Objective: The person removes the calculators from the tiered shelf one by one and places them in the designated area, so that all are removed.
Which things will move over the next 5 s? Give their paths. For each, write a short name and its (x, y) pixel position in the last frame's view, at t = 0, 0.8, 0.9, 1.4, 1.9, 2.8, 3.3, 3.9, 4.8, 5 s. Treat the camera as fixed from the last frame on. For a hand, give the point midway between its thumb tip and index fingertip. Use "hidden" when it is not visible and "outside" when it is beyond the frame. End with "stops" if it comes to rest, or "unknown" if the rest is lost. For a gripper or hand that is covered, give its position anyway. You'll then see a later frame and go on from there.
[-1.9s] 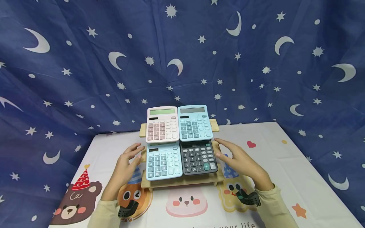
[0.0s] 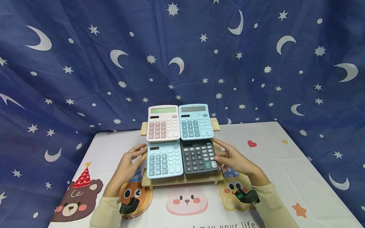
black calculator: (199, 155) (201, 157) (202, 157) (203, 157) (205, 157) (214, 156) (219, 157) (227, 157) (239, 153) (242, 152)
right hand: (212, 148) (215, 151) (215, 151) (216, 152) (219, 150) (226, 148) (231, 147) (239, 147) (250, 143) (254, 142)

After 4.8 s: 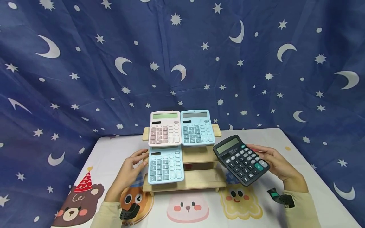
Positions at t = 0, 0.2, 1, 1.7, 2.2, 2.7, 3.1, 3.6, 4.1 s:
black calculator: (240, 160) (243, 158) (251, 145) (248, 139) (246, 140) (243, 142) (239, 145) (235, 148) (233, 151)
right hand: (252, 150) (255, 148) (263, 142) (261, 139) (257, 139) (255, 140) (252, 143) (247, 147) (246, 150)

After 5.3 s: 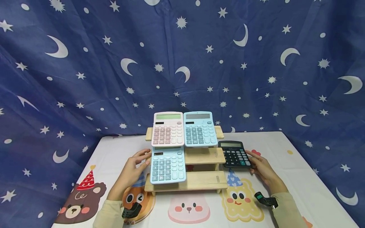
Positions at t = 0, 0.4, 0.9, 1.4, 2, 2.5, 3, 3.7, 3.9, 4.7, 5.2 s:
right hand: (247, 153) (247, 153) (247, 154) (249, 155) (250, 154) (250, 154) (251, 153) (252, 149) (250, 147) (241, 145) (230, 148)

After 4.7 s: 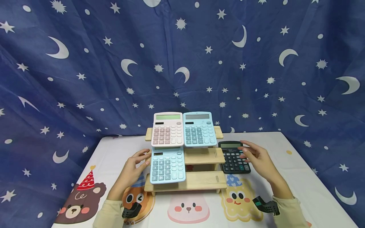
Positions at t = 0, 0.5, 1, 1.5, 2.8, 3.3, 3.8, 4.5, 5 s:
light blue calculator: (168, 164) (168, 164) (168, 164) (168, 164) (168, 164) (168, 165) (173, 167) (175, 169) (175, 169)
right hand: (240, 145) (229, 148) (220, 154) (207, 159) (184, 174) (186, 172) (189, 172) (190, 170) (190, 169)

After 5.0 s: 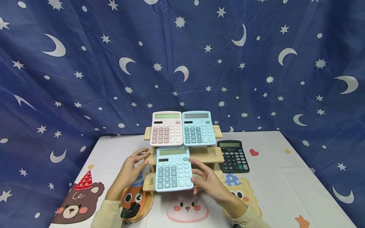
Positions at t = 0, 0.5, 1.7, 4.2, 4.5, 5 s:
light blue calculator: (174, 168) (173, 171) (178, 168) (237, 133) (244, 133) (251, 137)
right hand: (189, 168) (188, 170) (196, 168) (256, 137) (261, 136) (267, 139)

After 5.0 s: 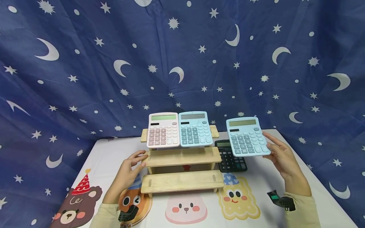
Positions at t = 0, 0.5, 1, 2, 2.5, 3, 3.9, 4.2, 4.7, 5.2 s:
light blue calculator: (248, 136) (253, 142) (255, 146) (258, 152) (257, 154) stops
right hand: (263, 138) (267, 140) (269, 144) (274, 152) (273, 156) (272, 152) (269, 152) (269, 152) (269, 148) (262, 146)

